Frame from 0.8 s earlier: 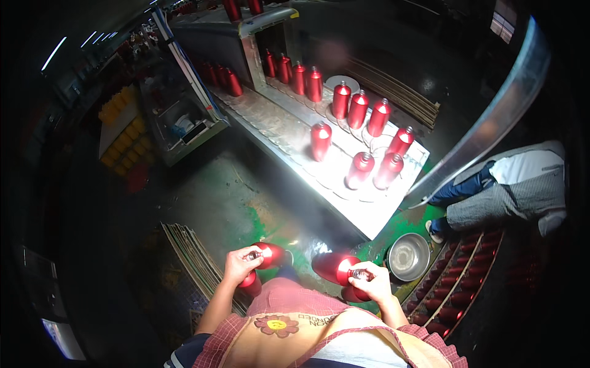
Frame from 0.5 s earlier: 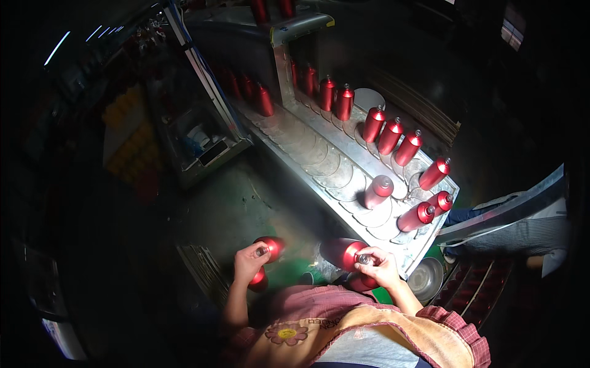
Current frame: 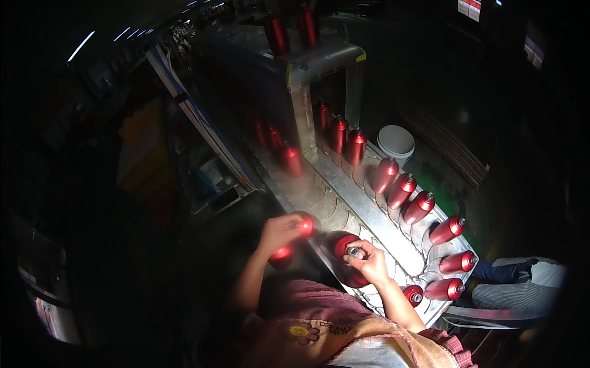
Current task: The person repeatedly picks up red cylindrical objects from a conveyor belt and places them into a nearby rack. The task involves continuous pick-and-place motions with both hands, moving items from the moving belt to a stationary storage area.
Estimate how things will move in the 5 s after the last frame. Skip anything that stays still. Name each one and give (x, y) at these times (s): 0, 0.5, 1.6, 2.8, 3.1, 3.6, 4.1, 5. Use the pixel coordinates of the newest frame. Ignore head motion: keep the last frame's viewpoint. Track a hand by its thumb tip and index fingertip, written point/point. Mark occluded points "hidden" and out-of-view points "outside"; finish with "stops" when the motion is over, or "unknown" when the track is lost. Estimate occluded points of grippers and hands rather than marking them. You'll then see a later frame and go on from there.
red metal bottle: (301, 225) (344, 242) (371, 254) hidden hidden hidden hidden hidden
red metal bottle: (280, 257) (317, 244) (342, 215) hidden hidden hidden hidden hidden
red metal bottle: (347, 247) (368, 271) (386, 279) hidden hidden hidden hidden hidden
red metal bottle: (356, 275) (377, 293) (405, 298) hidden hidden hidden hidden hidden
red metal bottle: hidden hidden hidden (516, 333) (516, 333) (512, 332) (502, 327) (441, 297)
left hand: (303, 230)/(304, 226) (348, 244)/(351, 237) (347, 221)/(353, 209) (456, 357)/(446, 357) (510, 336)/(517, 334) (503, 340)/(511, 338) (500, 324)/(509, 319) (442, 313)/(442, 310)
right hand: (346, 260)/(350, 250) (380, 275)/(386, 267) (407, 342)/(413, 338) outside outside unknown

